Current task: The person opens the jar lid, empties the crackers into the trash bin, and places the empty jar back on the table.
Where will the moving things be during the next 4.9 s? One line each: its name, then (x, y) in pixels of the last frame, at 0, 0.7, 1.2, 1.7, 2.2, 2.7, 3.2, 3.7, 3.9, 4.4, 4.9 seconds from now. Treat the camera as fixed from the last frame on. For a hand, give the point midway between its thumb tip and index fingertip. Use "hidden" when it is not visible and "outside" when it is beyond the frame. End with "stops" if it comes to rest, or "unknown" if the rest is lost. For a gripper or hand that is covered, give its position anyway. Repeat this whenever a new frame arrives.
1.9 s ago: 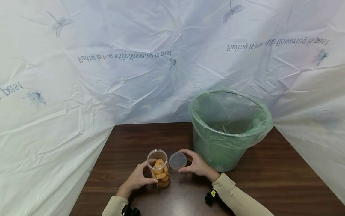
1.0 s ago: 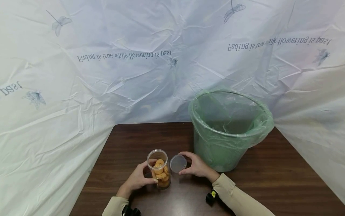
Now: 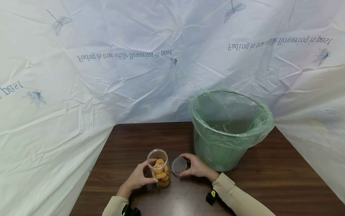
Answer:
right hand: (180, 168) (180, 168) (181, 168) (181, 168) (181, 168) (181, 168) (180, 167) (179, 166) (179, 165) (178, 163) (178, 160)

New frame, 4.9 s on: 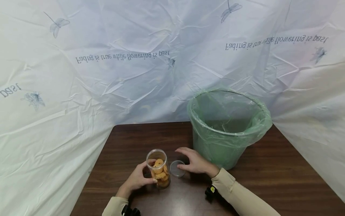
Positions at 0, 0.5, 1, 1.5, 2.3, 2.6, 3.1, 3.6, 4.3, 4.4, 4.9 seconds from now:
right hand: (177, 160) (175, 158) (175, 156) (174, 153) (174, 150) (175, 149) (175, 148) (176, 146) (180, 142) (180, 141) (186, 138)

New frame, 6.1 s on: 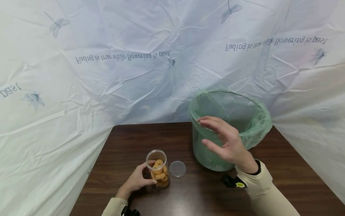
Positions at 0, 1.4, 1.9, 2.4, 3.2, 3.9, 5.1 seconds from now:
right hand: (204, 133) (227, 121) (238, 113) (253, 105) (258, 105) (259, 106) (266, 108)

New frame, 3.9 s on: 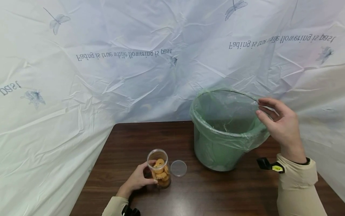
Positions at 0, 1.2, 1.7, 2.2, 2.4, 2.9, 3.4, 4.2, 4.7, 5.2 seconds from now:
right hand: (263, 107) (270, 108) (274, 110) (273, 113) stops

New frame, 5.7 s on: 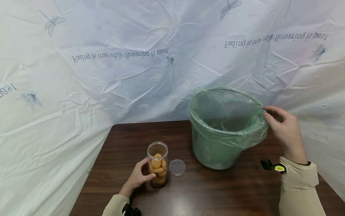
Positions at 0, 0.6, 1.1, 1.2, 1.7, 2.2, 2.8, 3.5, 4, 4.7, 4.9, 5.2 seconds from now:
clear plastic jar of crackers: (158, 164) (158, 160) (158, 155) (158, 153) (158, 149) (158, 145) (157, 141) (159, 131) (161, 127) (163, 123) (164, 122) (165, 120)
left hand: (156, 170) (156, 163) (155, 159) (155, 158) (155, 154) (154, 149) (153, 144) (154, 135) (157, 130) (158, 127) (158, 126) (160, 124)

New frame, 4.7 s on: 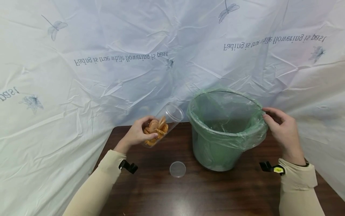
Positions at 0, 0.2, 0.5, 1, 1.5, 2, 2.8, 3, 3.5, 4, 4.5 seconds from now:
clear plastic jar of crackers: (163, 125) (164, 124) (165, 122) (166, 120) (167, 118) (169, 116) (170, 114) (170, 113) (171, 112) (173, 112) (174, 110)
left hand: (158, 129) (159, 128) (160, 126) (162, 123) (163, 121) (165, 119) (167, 115) (167, 115) (169, 115) (170, 115) (172, 113)

